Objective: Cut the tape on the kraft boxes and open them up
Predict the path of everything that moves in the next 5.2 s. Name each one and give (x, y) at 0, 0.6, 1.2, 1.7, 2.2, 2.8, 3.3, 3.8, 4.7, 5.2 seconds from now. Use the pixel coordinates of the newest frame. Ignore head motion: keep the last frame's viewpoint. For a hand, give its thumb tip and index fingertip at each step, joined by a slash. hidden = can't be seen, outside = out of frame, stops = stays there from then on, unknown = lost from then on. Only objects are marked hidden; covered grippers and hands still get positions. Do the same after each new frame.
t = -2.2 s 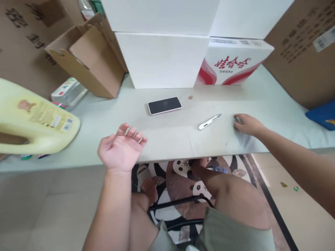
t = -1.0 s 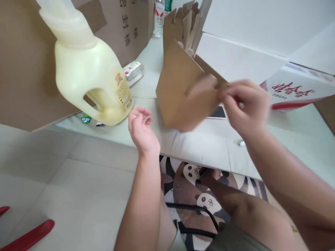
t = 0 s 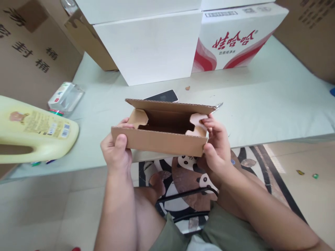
kraft cardboard box: (166, 129) (166, 136) (150, 112) (150, 132) (171, 143) (161, 155) (164, 151) (170, 143) (170, 143) (168, 136)
white utility knife: (217, 107) (217, 107) (217, 107) (217, 107) (217, 107) (217, 107) (222, 115) (246, 192) (249, 204) (205, 121)
left hand: (121, 133)/(129, 130) (131, 137)/(127, 124) (117, 128)/(128, 128) (112, 130)/(137, 126) (151, 137)/(150, 133) (133, 135)/(135, 123) (134, 133)/(137, 122) (137, 131)/(138, 120) (138, 131)/(139, 120) unknown
right hand: (205, 146)/(202, 126) (206, 143)/(196, 133) (182, 149)/(178, 123) (186, 170)/(178, 141) (198, 166)/(182, 150) (202, 123)/(202, 112) (219, 131)/(219, 122) (210, 191)/(212, 180) (225, 190)/(220, 197) (195, 133)/(199, 117)

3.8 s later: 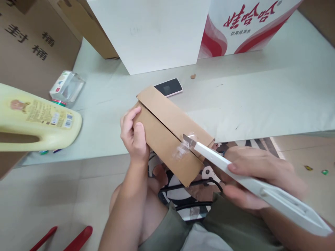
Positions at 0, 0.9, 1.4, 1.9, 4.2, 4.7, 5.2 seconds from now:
kraft cardboard box: (173, 135) (173, 135) (171, 127) (169, 119) hidden (319, 10) (319, 10)
white utility knife: (256, 187) (261, 199) (211, 112) (210, 105) stops
right hand: (216, 184)/(220, 173) (234, 184)/(228, 191) (200, 125)/(204, 108) (194, 141)/(189, 121) unknown

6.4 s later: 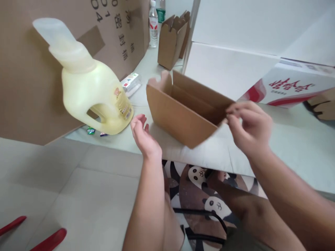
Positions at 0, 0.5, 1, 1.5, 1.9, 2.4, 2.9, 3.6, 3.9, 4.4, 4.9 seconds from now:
kraft cardboard box: (187, 110) (232, 137) (244, 138) (243, 139) (237, 139) (234, 141) (219, 129) (250, 144) (232, 153) (245, 156) (264, 160)
white utility knife: (249, 138) (249, 138) (249, 138) (249, 138) (249, 138) (249, 138) (249, 138) (249, 138) (249, 138) (254, 140) outside
left hand: (136, 120)/(144, 117) (204, 130)/(193, 122) (211, 135)/(192, 145) (221, 135)/(202, 134) (217, 135)/(206, 117) (209, 132)/(207, 126) (196, 127)/(197, 130) (225, 148)/(212, 138) (239, 152)/(236, 141) (252, 165)/(248, 143) (276, 171)/(273, 158)
right hand: (225, 114)/(227, 126) (270, 157)/(277, 144) (283, 166)/(297, 144) (291, 161)/(271, 149) (272, 154)/(294, 134) (278, 157)/(273, 141) (258, 163)/(262, 133) (278, 171)/(263, 154) (272, 161)/(254, 150) (253, 147)/(251, 141) (327, 191)/(331, 188)

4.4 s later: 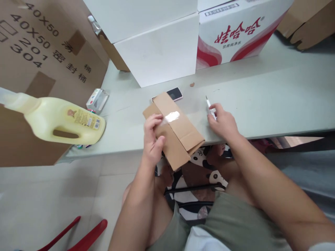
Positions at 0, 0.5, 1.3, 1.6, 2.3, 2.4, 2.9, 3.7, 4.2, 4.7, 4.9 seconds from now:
kraft cardboard box: (174, 130) (191, 128) (191, 129) (187, 124) (174, 112) (175, 110) (184, 114) (168, 128) (197, 95) (320, 24) (274, 5)
white utility knife: (211, 109) (234, 139) (227, 145) (225, 123) (224, 101) stops
left hand: (164, 137)/(163, 120) (189, 136)/(190, 124) (189, 135)/(183, 127) (181, 132)/(174, 119) (149, 124)/(145, 120) (149, 126)/(145, 117) (155, 127)/(154, 118) (133, 121)/(139, 121) (131, 115)/(148, 109) (138, 111)/(152, 108) (137, 109)/(150, 107)
right hand: (209, 116)/(208, 111) (225, 139)/(228, 135) (223, 145)/(218, 153) unknown

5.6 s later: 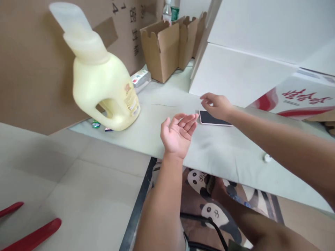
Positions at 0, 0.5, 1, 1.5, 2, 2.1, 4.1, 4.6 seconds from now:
kraft cardboard box: (161, 50) (162, 53) (173, 63) (239, 161) (245, 150) (244, 150) (263, 156) (242, 153)
left hand: (168, 115)/(182, 117) (155, 113)/(168, 122) (151, 115)/(161, 121) (186, 122)/(197, 122) (244, 135)/(228, 137) (246, 136)/(228, 138) (254, 162)/(247, 158) (265, 158)/(266, 149)
right hand: (203, 104)/(199, 101) (161, 65)/(154, 40) (180, 67)/(176, 62) (303, 181)/(279, 175) (293, 167)/(321, 167) (295, 167)/(321, 164) (334, 195)/(323, 172) (279, 157)/(271, 148)

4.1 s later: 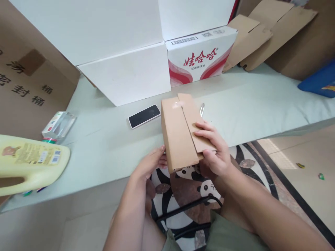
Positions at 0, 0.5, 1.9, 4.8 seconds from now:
kraft cardboard box: (184, 132) (168, 139) (167, 142) (158, 133)
white utility knife: (202, 110) (202, 110) (172, 135) hidden
left hand: (167, 147)/(167, 145) (152, 146)/(161, 133) (158, 149)/(166, 134) (112, 136)/(123, 135)
right hand: (201, 149)/(191, 133) (193, 127)/(191, 120) (172, 137)/(167, 139) (205, 137)/(192, 146)

